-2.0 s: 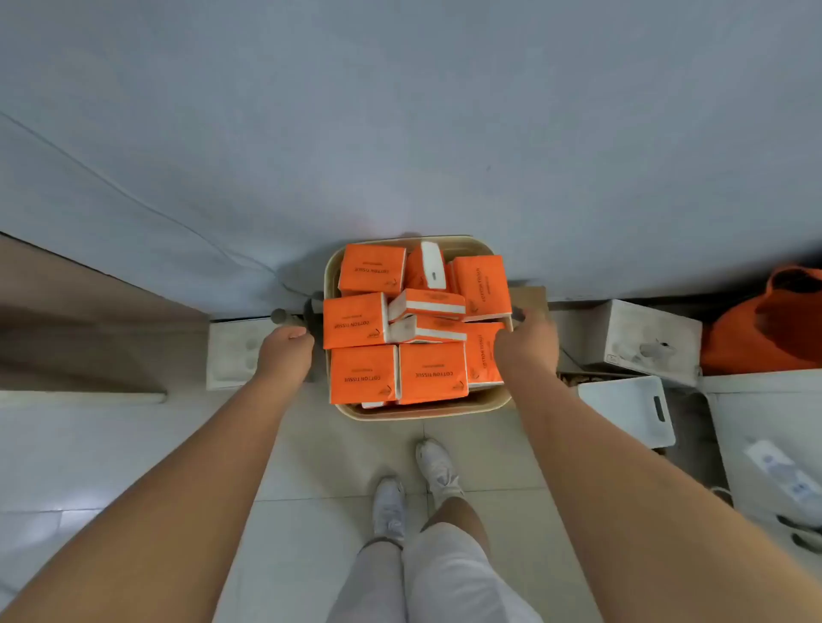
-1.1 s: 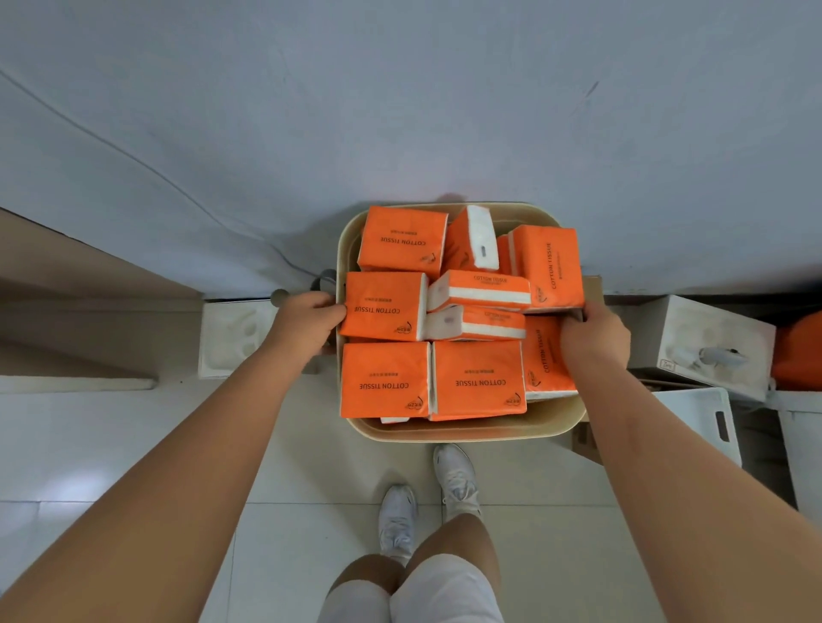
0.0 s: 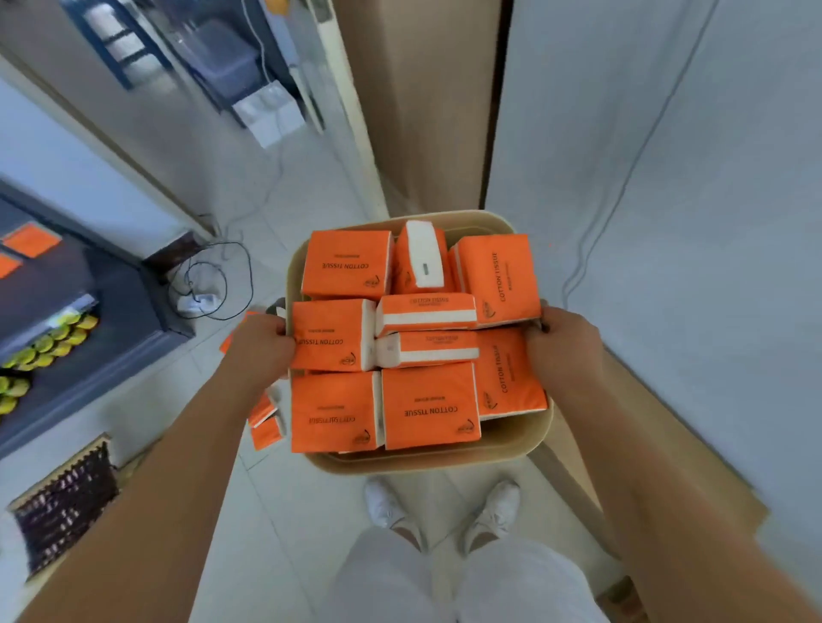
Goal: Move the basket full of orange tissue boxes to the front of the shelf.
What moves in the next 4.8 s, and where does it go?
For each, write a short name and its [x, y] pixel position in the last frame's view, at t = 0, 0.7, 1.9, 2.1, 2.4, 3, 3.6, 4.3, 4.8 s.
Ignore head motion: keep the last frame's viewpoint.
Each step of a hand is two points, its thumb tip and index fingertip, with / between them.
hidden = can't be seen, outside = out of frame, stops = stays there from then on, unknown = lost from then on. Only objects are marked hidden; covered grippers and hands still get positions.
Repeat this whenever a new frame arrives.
beige basket: [419, 342] [21, 439] outside outside outside outside outside outside outside
orange tissue pack: [497, 277] [58, 337] outside outside outside outside outside outside outside
orange tissue pack: [426, 311] [11, 408] outside outside outside outside outside outside outside
orange tissue pack: [428, 348] [32, 434] outside outside outside outside outside outside outside
orange tissue pack: [331, 335] outside outside outside outside outside outside outside outside
orange tissue pack: [430, 405] [82, 474] outside outside outside outside outside outside outside
orange tissue pack: [335, 411] outside outside outside outside outside outside outside outside
left hand: [280, 351]/[283, 358] outside outside outside outside outside outside outside outside
right hand: [539, 327]/[525, 336] [125, 341]/[125, 362] outside outside outside outside outside outside outside

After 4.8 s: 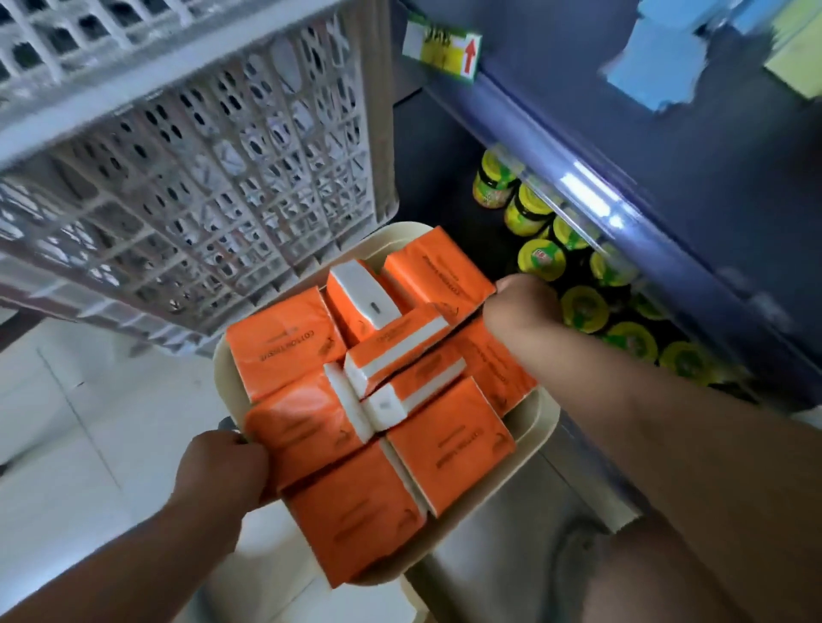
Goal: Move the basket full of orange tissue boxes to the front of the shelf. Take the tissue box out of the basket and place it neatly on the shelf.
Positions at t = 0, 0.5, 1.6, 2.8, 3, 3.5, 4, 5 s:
beige basket: [383, 401] [411, 420] stops
orange tissue pack: [439, 274] [445, 285] [435, 275] [477, 246] [515, 165] outside outside outside
orange tissue pack: [397, 347] [397, 349] [402, 342] [327, 266] [319, 234] [775, 132] outside outside
orange tissue pack: [415, 387] [427, 409] stops
orange tissue pack: [306, 425] [311, 450] stops
orange tissue pack: [451, 443] [463, 456] stops
left hand: [254, 465]/[269, 459] [254, 379]/[230, 347] [382, 321]/[374, 344] [294, 303]/[259, 252] [280, 240]/[246, 174] [737, 65]/[690, 12] outside outside
right hand: [498, 303]/[494, 316] [478, 250]/[479, 264] [463, 290]/[430, 223] [485, 228]/[498, 199] [552, 162]/[576, 140] outside outside outside

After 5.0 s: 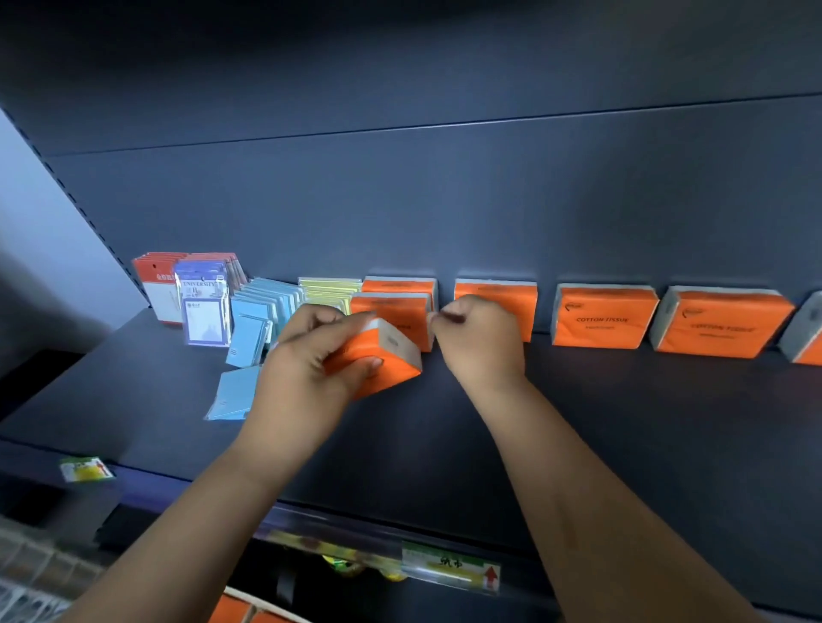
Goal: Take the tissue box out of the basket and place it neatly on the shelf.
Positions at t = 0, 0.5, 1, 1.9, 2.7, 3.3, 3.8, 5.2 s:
orange tissue pack: [375, 356] [481, 324] stops
orange tissue pack: outside outside outside outside outside outside outside [89, 587]
left hand: [375, 363]/[376, 316] [497, 323]/[487, 280] [471, 339]/[474, 326] [497, 358]/[493, 324] outside outside outside outside
right hand: [432, 311]/[444, 331] [507, 289]/[521, 320] [533, 290]/[544, 316] [538, 299]/[552, 316] outside/[115, 608] outside outside [123, 548]/[120, 541]

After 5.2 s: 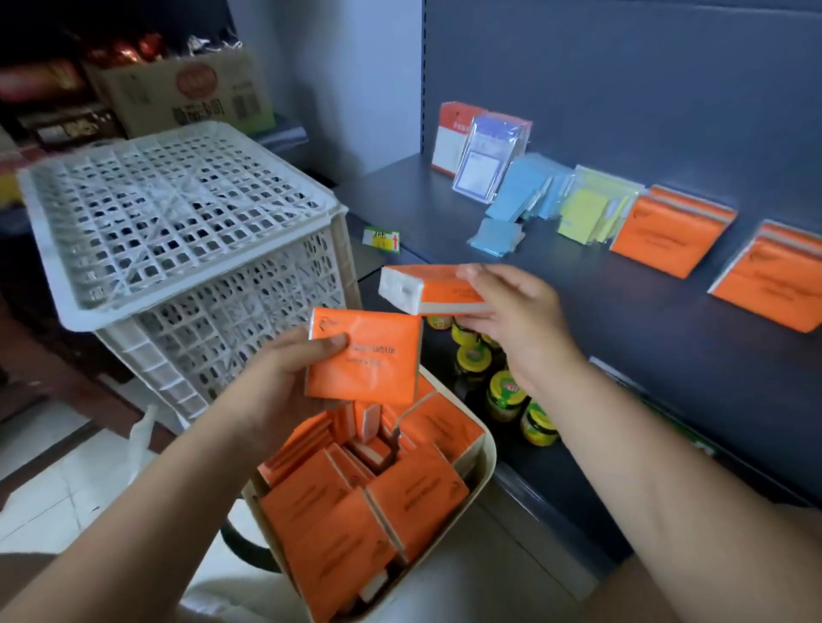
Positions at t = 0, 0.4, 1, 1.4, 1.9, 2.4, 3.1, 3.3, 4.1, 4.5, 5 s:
orange tissue pack: [434, 289] [601, 257] outside outside outside outside outside stops
orange tissue pack: [363, 356] [531, 348] [771, 347] [780, 330] outside outside outside outside outside stops
left hand: [345, 342]/[351, 340] [487, 335]/[495, 329] [722, 334]/[689, 319] [740, 310]/[706, 302] [806, 335]/[776, 321] outside outside outside outside [751, 347]/[680, 277] [386, 435]/[355, 407]
right hand: [468, 274]/[460, 272] [628, 283]/[635, 245] outside outside outside outside outside outside outside [812, 285]/[819, 260] [432, 429]/[445, 399]

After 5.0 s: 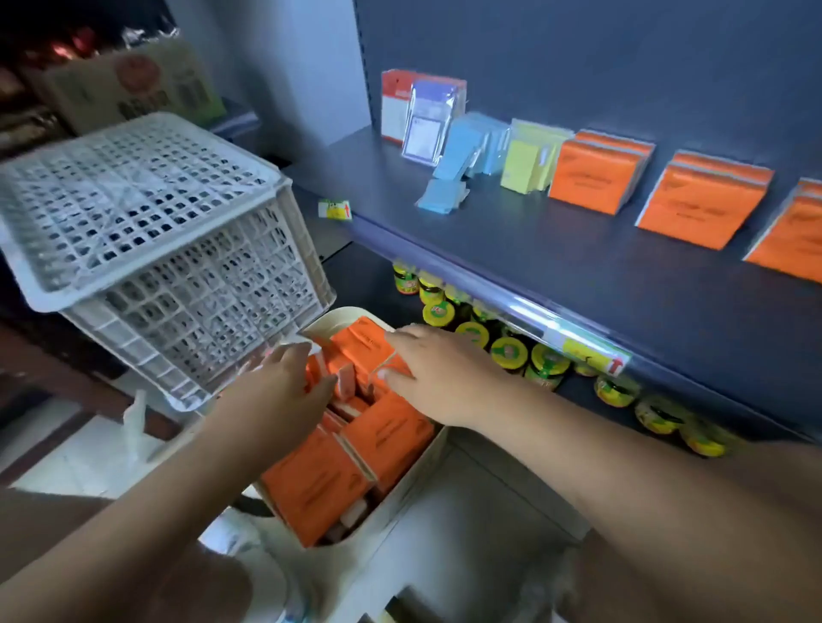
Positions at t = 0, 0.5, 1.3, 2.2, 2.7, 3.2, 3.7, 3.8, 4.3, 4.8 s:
orange tissue pack: [388, 437] [390, 442] [375, 304] outside outside outside outside outside outside outside
orange tissue pack: [315, 484] [318, 490] [298, 388] outside outside outside outside outside outside outside
left hand: [338, 374]/[313, 357] [330, 475]/[313, 454] [293, 371]/[286, 364] [780, 225]/[774, 203] outside outside outside outside outside outside
right hand: [380, 366]/[395, 343] [389, 456]/[374, 396] [382, 301]/[381, 283] outside outside outside outside outside outside outside

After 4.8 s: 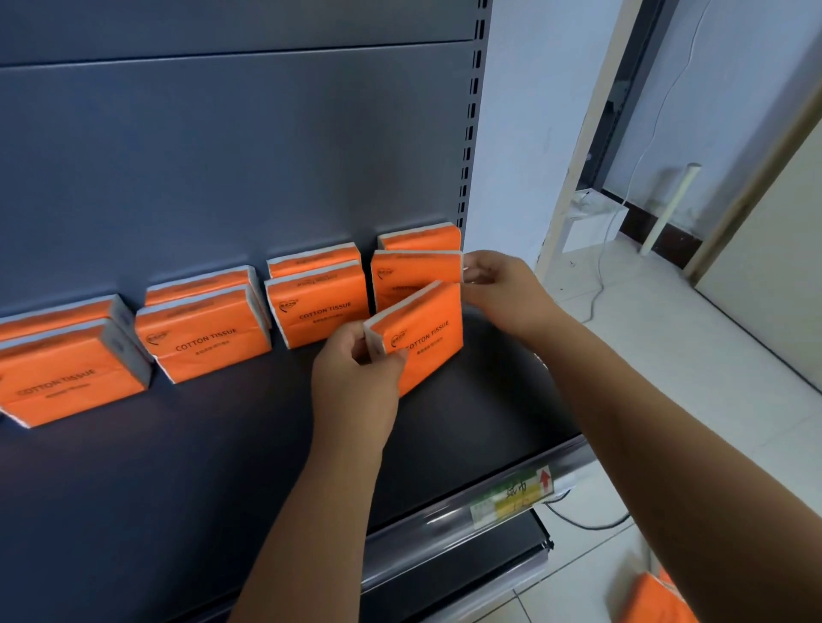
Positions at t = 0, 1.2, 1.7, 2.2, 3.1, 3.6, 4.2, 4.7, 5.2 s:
orange tissue pack: [416, 274] [428, 257] [428, 257] [428, 257] [428, 257] [428, 257] hidden hidden hidden
orange tissue pack: [417, 337] [444, 292] [447, 290] [456, 293] [444, 298] [444, 298] hidden hidden hidden
left hand: [402, 347]/[395, 330] [443, 321]/[416, 286] [461, 311]/[420, 272] [448, 313]/[415, 283] [217, 454]/[167, 389] unknown
right hand: [449, 292]/[448, 276] [470, 286]/[476, 274] [469, 295]/[462, 273] [477, 291]/[473, 273] [253, 408]/[278, 314] unknown

